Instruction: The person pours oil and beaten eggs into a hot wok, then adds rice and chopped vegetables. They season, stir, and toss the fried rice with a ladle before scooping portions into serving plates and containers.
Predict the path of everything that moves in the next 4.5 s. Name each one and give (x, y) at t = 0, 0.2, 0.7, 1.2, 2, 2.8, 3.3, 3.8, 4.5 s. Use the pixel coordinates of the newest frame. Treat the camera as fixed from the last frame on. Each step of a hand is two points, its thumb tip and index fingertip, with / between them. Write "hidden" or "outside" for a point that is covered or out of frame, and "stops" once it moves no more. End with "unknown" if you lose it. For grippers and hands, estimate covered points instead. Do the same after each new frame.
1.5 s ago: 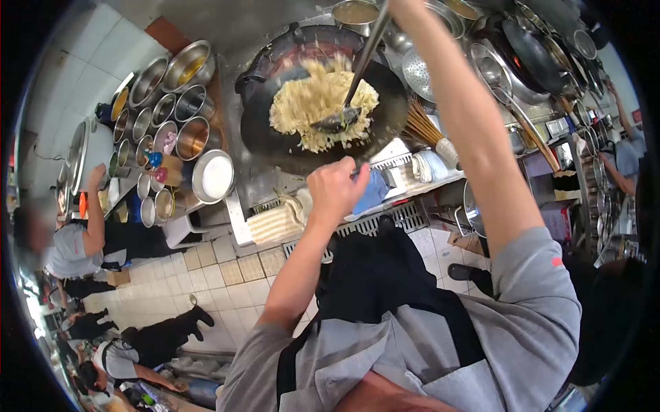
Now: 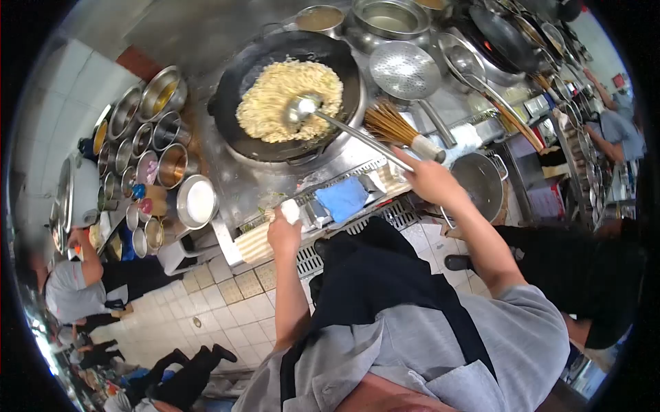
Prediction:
black wok: (287, 98) (287, 98) (287, 98) (290, 100) (288, 102) (295, 118) (294, 109) (286, 102) (288, 97)
steel ladle with wooden grip: (356, 134) (347, 138) (377, 137) (390, 135) (368, 128) (360, 129) (371, 143) (398, 108) (350, 21)
white cloth: (290, 211) (276, 212) (281, 178) (290, 167) (299, 170) (319, 203) (311, 181) (289, 168) (294, 293)
left hand: (301, 221)/(278, 210) (286, 223)/(272, 214) (275, 164)/(291, 162) (295, 152)/(294, 155) (288, 154)/(303, 161) (316, 196)/(318, 193) (306, 178)/(310, 177) (286, 157)/(288, 157) (293, 280)/(288, 279)
right hand: (407, 175)/(394, 150) (378, 173)/(369, 151) (420, 192)/(417, 166) (459, 201)/(448, 166) (431, 177)/(414, 145) (428, 172)/(412, 144) (443, 177)/(421, 150) (472, 152)/(452, 119) (362, 41)/(363, 40)

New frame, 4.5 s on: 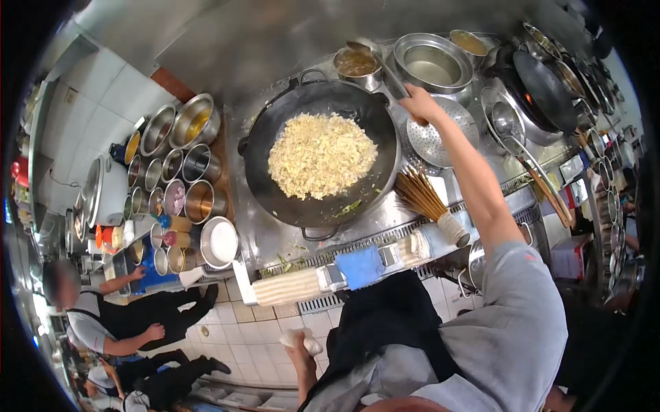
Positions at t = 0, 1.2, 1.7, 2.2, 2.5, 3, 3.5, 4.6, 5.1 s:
black wok: (320, 153) (320, 153) (320, 153) (317, 156) (318, 154) (323, 185) (322, 176) (326, 209) (321, 184)
steel ladle with wooden grip: (390, 76) (477, 40) (375, 200) (357, 191) (396, 227) (369, 222) (368, 254) (406, 267) (361, 301)
white cloth: (301, 341) (299, 332) (306, 275) (309, 237) (308, 231) (331, 282) (323, 261) (309, 302) (281, 279)
left hand: (301, 333)/(296, 330) (302, 327)/(293, 318) (304, 268)/(310, 262) (296, 223)/(314, 229) (305, 219)/(313, 222) (333, 275)/(334, 269) (325, 257)/(327, 256) (313, 296)/(314, 290) (283, 269)/(284, 270)
right hand: (401, 101)/(403, 98) (457, 67)/(456, 61) (391, 243)/(395, 218) (404, 241)/(394, 211) (446, 287)/(438, 253) (416, 273)/(408, 242) (423, 302)/(410, 268) (438, 290)/(432, 288) (360, 322)/(360, 302)

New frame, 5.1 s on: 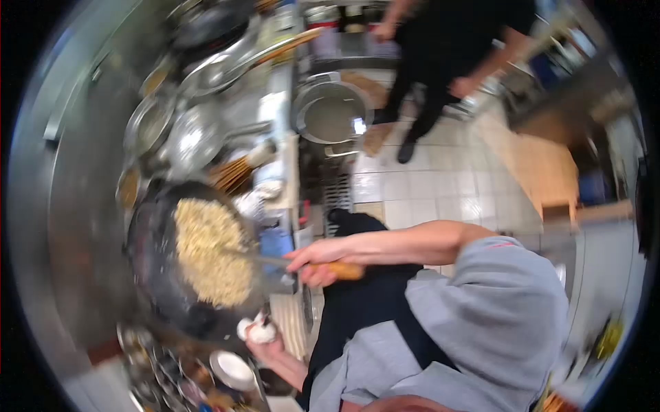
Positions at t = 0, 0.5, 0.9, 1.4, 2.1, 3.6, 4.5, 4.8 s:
black wok: (198, 260) (217, 237) (273, 232) (436, 372) (421, 388) outside outside outside
steel ladle with wooden grip: (270, 261) (345, 317) (284, 411) outside hidden hidden hidden hidden
white cloth: (257, 330) (236, 352) (190, 331) outside outside outside outside outside
left hand: (247, 323)/(249, 322) (229, 336)/(235, 342) (192, 325)/(199, 328) outside outside outside outside outside
right hand: (290, 269)/(279, 262) (365, 349)/(342, 314) outside/(290, 406) outside unknown

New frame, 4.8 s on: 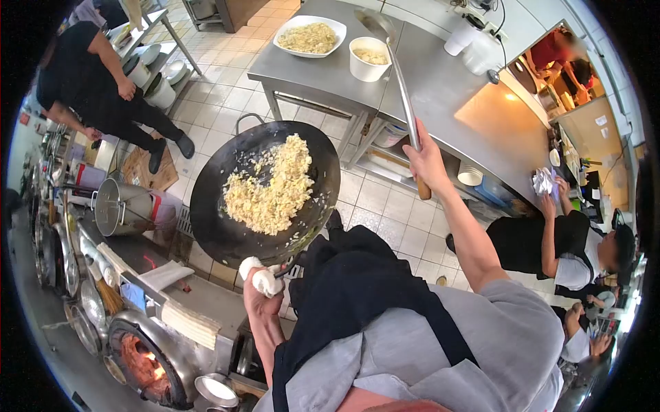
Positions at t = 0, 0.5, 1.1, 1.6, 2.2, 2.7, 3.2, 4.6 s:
black wok: (265, 195) (234, 188) (256, 208) (304, 122) (289, 164) (283, 179) (256, 170) (265, 116)
steel ladle with wooden grip: (403, 95) (331, 148) (312, 209) (403, 105) (410, 94) (401, 82) (332, 127) (348, 47)
white cloth: (261, 277) (248, 270) (262, 277) (279, 213) (276, 254) (279, 263) (261, 240) (256, 202)
left hand: (261, 268)/(261, 265) (246, 263)/(247, 260) (260, 266)/(262, 264) (283, 202)/(286, 201) (279, 245)/(282, 241) (281, 253)/(284, 252) (260, 230)/(262, 231) (261, 193)/(264, 191)
right hand: (407, 150)/(417, 122) (372, 215)/(365, 175) (353, 226)/(335, 220) (436, 151)/(416, 132) (417, 127)/(415, 111) (400, 130)/(413, 104) (373, 194)/(368, 160) (365, 78)/(363, 57)

